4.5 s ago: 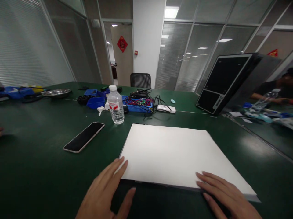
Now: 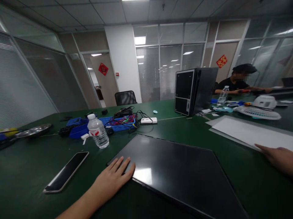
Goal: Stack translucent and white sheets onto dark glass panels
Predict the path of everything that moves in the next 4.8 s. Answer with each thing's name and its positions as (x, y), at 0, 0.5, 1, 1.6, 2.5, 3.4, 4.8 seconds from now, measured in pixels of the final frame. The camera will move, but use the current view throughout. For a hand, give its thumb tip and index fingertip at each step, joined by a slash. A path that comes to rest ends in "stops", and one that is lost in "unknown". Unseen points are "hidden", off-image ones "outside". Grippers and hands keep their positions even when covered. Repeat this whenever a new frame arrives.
dark glass panel: (176, 170) (159, 155) (159, 155) (159, 155) hidden hidden hidden
translucent sheet: hidden hidden (157, 148) (163, 151) (157, 154) (157, 154) hidden
translucent sheet: hidden hidden (223, 131) (223, 131) (237, 130) (229, 133) (171, 154)
left hand: (122, 172)/(135, 166) (128, 187)/(132, 173) (121, 150)/(127, 146) (115, 146)/(117, 143) (122, 155)/(121, 149) stops

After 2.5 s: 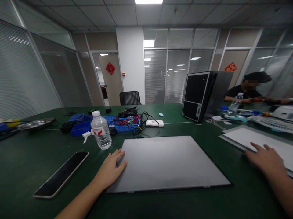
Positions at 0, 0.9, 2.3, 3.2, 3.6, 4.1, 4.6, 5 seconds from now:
translucent sheet: (261, 143) (250, 145) (180, 163) (164, 168) (164, 165) (164, 163) stops
right hand: (242, 144)/(250, 143) (236, 145)/(240, 147) (201, 153)/(199, 147) (194, 156)/(189, 149) (197, 155)/(194, 147) (196, 154)/(193, 146) (205, 146)/(203, 141) (222, 146)/(225, 146)

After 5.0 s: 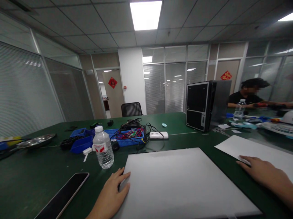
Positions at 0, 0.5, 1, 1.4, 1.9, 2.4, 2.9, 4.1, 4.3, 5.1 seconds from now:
white sheet: (259, 155) (253, 158) (212, 175) (200, 174) (174, 179) (175, 182) stops
translucent sheet: hidden (262, 151) (262, 151) (262, 151) (262, 151) (262, 151) (274, 158) (212, 175) (191, 183) (176, 183)
left hand: (127, 183)/(129, 173) (126, 184)/(128, 174) (127, 185)/(129, 174) (127, 184)/(129, 174) (127, 185)/(129, 174) (128, 182)/(129, 172) (130, 181)/(130, 173) (131, 183)/(133, 174) (131, 184)/(133, 174) (133, 187)/(133, 174)
right hand: (238, 159)/(241, 159) (232, 156)/(232, 157) (212, 175)/(206, 172) (215, 167)/(212, 165) (218, 164)/(215, 165) (215, 166)/(212, 162) (248, 159)/(254, 158) (224, 163)/(224, 160) (215, 166)/(211, 162) (206, 177)/(201, 173)

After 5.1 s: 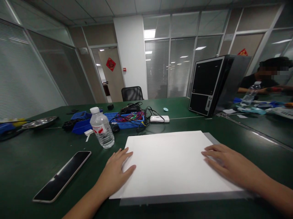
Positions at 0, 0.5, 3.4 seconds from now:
white sheet: (170, 161) (170, 161) (180, 154)
translucent sheet: (176, 165) (174, 164) (182, 154)
left hand: (132, 165)/(132, 154) (124, 161)/(129, 151) (127, 165)/(133, 153)
right hand: (205, 159)/(200, 154) (218, 148)/(215, 145) (232, 143)/(229, 142)

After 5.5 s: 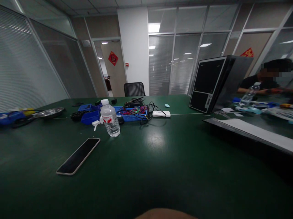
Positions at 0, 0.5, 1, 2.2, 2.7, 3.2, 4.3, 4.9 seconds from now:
dark glass panel: hidden hidden (176, 164) (170, 148) (170, 148) (170, 148) hidden hidden
translucent sheet: hidden hidden (263, 132) (256, 131) (223, 139) hidden (172, 146) (173, 145)

